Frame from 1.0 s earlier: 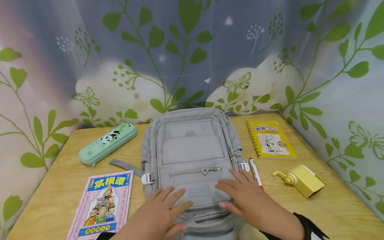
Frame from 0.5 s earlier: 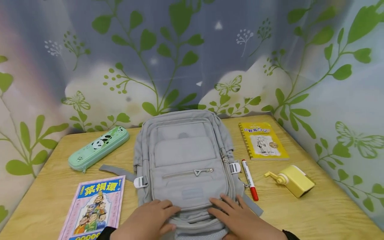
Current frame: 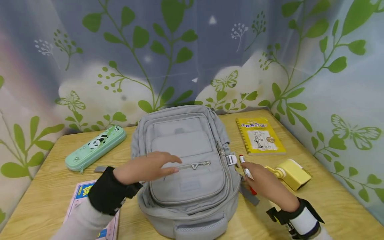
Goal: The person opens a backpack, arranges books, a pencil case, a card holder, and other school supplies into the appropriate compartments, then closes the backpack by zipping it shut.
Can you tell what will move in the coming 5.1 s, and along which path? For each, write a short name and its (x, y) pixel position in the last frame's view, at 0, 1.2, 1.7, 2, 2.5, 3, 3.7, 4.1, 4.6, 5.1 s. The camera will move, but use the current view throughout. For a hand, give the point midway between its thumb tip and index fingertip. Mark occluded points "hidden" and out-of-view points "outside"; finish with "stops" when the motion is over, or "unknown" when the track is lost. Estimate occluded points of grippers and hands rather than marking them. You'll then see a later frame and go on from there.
left hand: (183, 168) (206, 160) (206, 160) (210, 184) (207, 216) (205, 224) (165, 209) (133, 191) (135, 187) (132, 169)
right hand: (236, 171) (227, 217) (217, 219) (217, 208) (210, 204) (211, 214) (214, 214) (217, 214) (213, 212) (209, 218)

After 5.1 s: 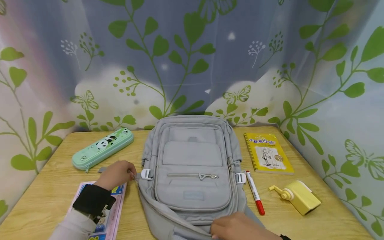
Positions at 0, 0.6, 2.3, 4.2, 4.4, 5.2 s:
yellow spiral-bound book: (268, 153) (268, 153) (265, 143) (201, 186) (197, 185) (179, 179)
left hand: (137, 173) (155, 162) (188, 166) (194, 150) (195, 152) (191, 154)
right hand: (213, 233) (215, 215) (258, 155) (216, 169) unknown

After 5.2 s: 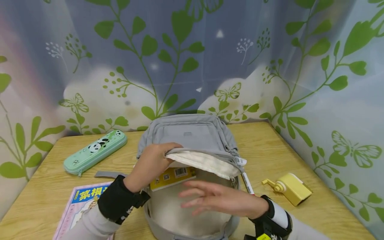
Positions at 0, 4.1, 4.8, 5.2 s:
pink illustrated book: (82, 209) (189, 181) (195, 179) (199, 177)
left hand: (184, 152) (175, 166) unknown
right hand: (192, 184) (202, 150) (205, 153) (205, 156)

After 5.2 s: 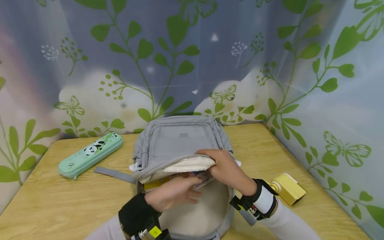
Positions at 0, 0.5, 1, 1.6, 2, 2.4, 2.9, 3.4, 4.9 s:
left hand: (200, 174) (137, 185) (140, 171) (137, 186) (132, 207) (149, 224) (145, 222) (142, 208) (138, 201)
right hand: (201, 157) (204, 186) (183, 173) unknown

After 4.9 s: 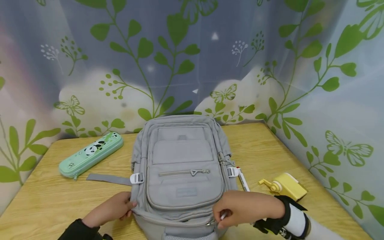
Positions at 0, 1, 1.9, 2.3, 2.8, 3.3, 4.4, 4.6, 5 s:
left hand: (139, 201) (184, 233) (180, 239) (181, 239) (187, 212) (197, 162) (208, 162) unknown
right hand: (218, 221) (234, 211) (247, 178) (237, 166) (230, 162) (225, 163) (228, 208) (221, 217) (224, 205)

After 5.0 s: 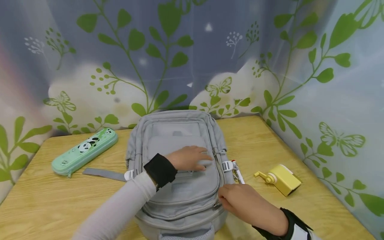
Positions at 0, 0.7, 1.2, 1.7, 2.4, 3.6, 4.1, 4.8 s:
left hand: (209, 163) (215, 200) (209, 208) (173, 212) (129, 189) (129, 187) (132, 152) (157, 168)
right hand: (221, 198) (219, 184) (215, 193) (216, 188) (218, 189) (184, 205) (192, 202) (195, 172)

